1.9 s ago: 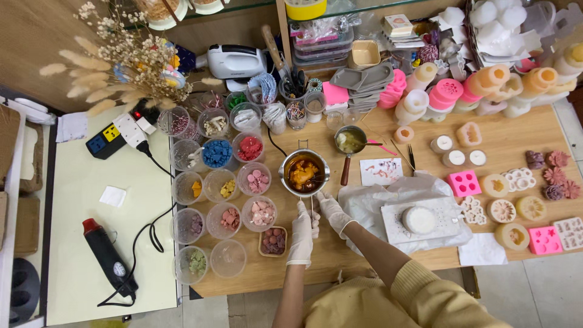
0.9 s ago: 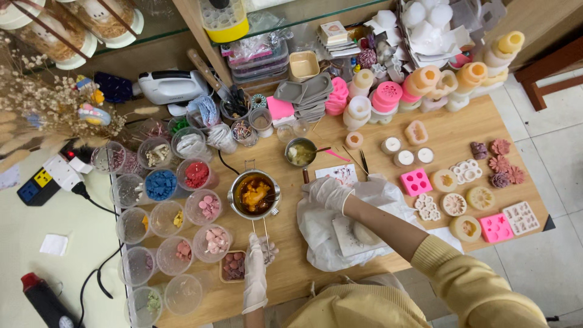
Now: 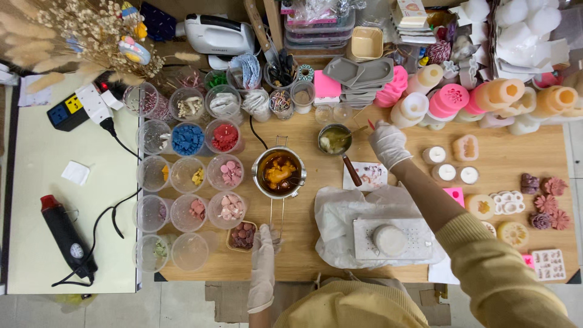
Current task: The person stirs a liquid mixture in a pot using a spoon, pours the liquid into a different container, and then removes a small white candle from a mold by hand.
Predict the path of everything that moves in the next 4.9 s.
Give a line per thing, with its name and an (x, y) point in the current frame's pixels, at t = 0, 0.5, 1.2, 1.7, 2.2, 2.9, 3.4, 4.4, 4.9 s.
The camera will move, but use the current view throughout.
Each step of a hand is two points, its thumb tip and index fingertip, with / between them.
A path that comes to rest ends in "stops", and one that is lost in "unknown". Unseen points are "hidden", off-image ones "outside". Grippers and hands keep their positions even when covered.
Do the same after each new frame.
small pink spatula: (373, 127) hidden hidden (319, 178) (316, 177) (318, 178) (305, 202) (300, 174) (354, 152)
left hand: (263, 228)/(273, 229) (260, 219)/(274, 225) (259, 220)/(269, 222) (262, 221)/(274, 226) (258, 223)/(271, 229) (256, 227)/(269, 228) (278, 236)/(285, 236) (272, 221)/(287, 221) (270, 227)/(284, 228)
right hand: (376, 130)/(379, 129) (332, 177)/(332, 169) (322, 170)/(320, 173) (317, 177)/(318, 176) (317, 176)/(316, 173) (319, 178)/(318, 175) (311, 207)/(310, 201) (301, 178)/(301, 175) (357, 157)/(358, 157)

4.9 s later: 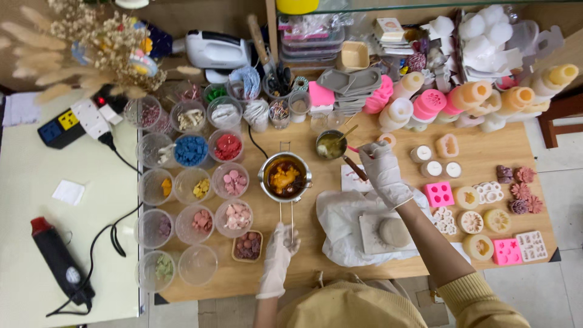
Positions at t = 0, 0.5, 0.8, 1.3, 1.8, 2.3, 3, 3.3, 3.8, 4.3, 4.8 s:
small pink spatula: (355, 150) (364, 135) (332, 144) (317, 147) (285, 189) (290, 205) (304, 202) (307, 195) (292, 190) (296, 189) (298, 191)
left hand: (279, 227)/(292, 228) (273, 237)/(286, 239) (273, 238)/(283, 240) (273, 209)/(263, 203) (295, 204)/(280, 190) (287, 218)/(297, 205) (304, 214)/(307, 211) (303, 207)/(303, 203) (289, 201)/(297, 199) (291, 195)/(300, 196) (293, 196)/(302, 197)
right hand: (361, 153)/(362, 153) (369, 141)/(366, 144) (336, 146)/(331, 150) (317, 153)/(321, 166) (298, 199)/(291, 184) (339, 198)/(338, 206) (319, 198)/(314, 200) (315, 191)/(306, 193) (313, 177)/(307, 186) (312, 181)/(307, 184) (309, 181)/(304, 188)

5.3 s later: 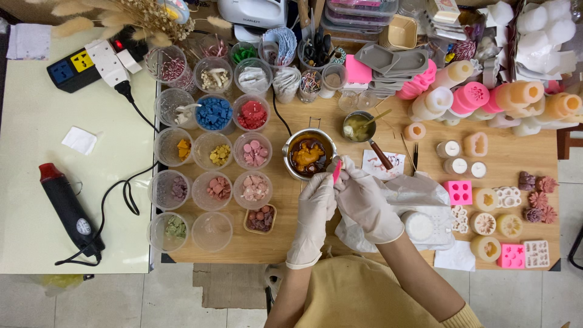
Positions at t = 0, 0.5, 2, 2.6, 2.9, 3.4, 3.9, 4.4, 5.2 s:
small pink spatula: (337, 171) (310, 159) (305, 145) (294, 140) (298, 140) (280, 148) (337, 175) (380, 136) (374, 134)
left hand: (328, 179)/(335, 181) (306, 166)/(307, 166) (320, 154)/(320, 152) (305, 149)/(307, 154) (312, 150)/(311, 151) (297, 141)/(306, 144) (376, 176)/(382, 161) (336, 175)/(334, 172) (549, 277)/(552, 252)
right hand: (351, 162)/(342, 164) (348, 152)/(352, 161) (326, 154)/(327, 154) (350, 163)/(321, 149) (350, 174)/(320, 156) (337, 177)/(339, 166) (387, 199)/(382, 196) (408, 145)/(404, 150) outside/(567, 165)

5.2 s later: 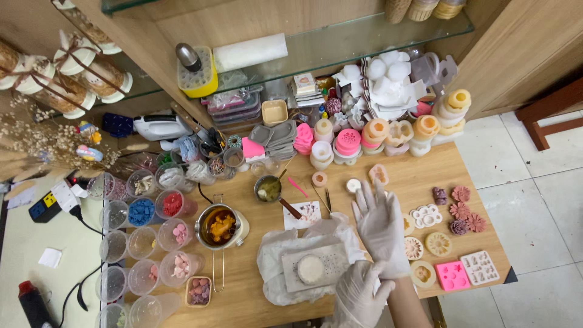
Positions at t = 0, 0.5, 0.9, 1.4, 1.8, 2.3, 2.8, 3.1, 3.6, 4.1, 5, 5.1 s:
round white candle mold: (311, 269) (311, 269) (311, 269) (312, 281) (307, 293) outside outside outside (298, 302) (286, 327) stops
left hand: (395, 289)/(383, 263) outside outside outside/(284, 315) (293, 307)/(285, 287) outside/(303, 322) outside outside (301, 289)/(297, 285) outside (248, 271)/(252, 251) (258, 276)/(261, 255)
right hand: (394, 197)/(372, 181) (462, 292)/(405, 254) outside/(395, 305) (293, 315)/(321, 285) (289, 327)/(310, 299) outside outside outside outside/(357, 316) outside/(383, 306) outside outside

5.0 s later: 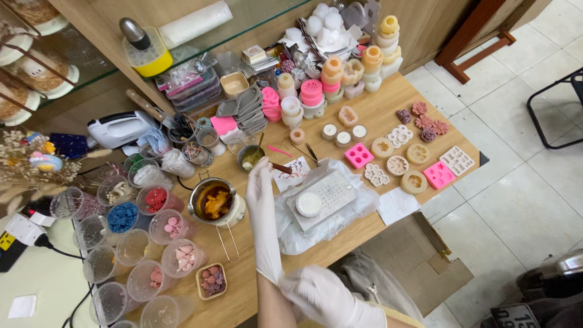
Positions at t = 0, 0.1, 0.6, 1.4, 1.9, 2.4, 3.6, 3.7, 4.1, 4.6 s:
round white candle mold: (308, 203) (308, 203) (296, 200) (310, 214) (314, 215) (316, 216) (317, 232) (311, 221) (308, 214) (316, 222)
left hand: (258, 172)/(255, 161) (268, 174)/(265, 163) (294, 193)/(282, 179) (291, 200)/(302, 188) (299, 200)/(311, 195) (302, 200)/(312, 192) (306, 210)/(316, 208) (300, 206)/(305, 195) (285, 203)/(300, 192) (297, 207)/(311, 200)
right hand: (289, 297)/(287, 286) (290, 283)/(291, 275) (295, 217)/(298, 181) (328, 220)/(317, 196) (330, 226)/(319, 199) (335, 226)/(323, 200) (330, 234)/(322, 227) (326, 223)/(318, 217) (339, 222)/(323, 211) (334, 232)/(324, 216)

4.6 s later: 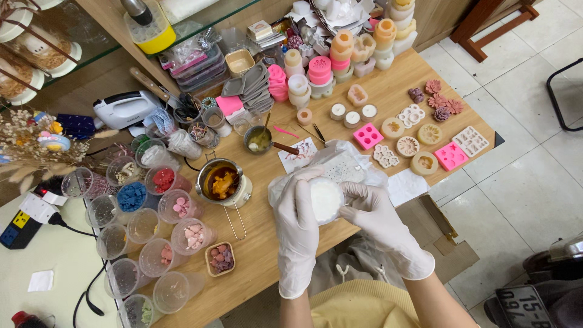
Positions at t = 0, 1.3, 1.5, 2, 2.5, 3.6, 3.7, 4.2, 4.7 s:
round white candle mold: (323, 200) (318, 215) (318, 219) (319, 222) (313, 209) (319, 197) (319, 197) (320, 203) (317, 206)
left hand: (304, 184)/(318, 177) (307, 189)/(325, 195) (310, 194)/(326, 200) (311, 195)/(328, 204) (299, 185)/(310, 184) (294, 179)/(309, 174) (294, 179)/(310, 174) (299, 182)/(314, 180) (299, 182)/(314, 184)
right hand: (341, 211)/(331, 195) (344, 215)/(328, 207) (342, 221)/(327, 213) (344, 227)/(324, 214) (334, 214)/(322, 210) (336, 209)/(326, 195) (336, 209)/(325, 194) (340, 211)/(332, 203) (339, 214)/(329, 209)

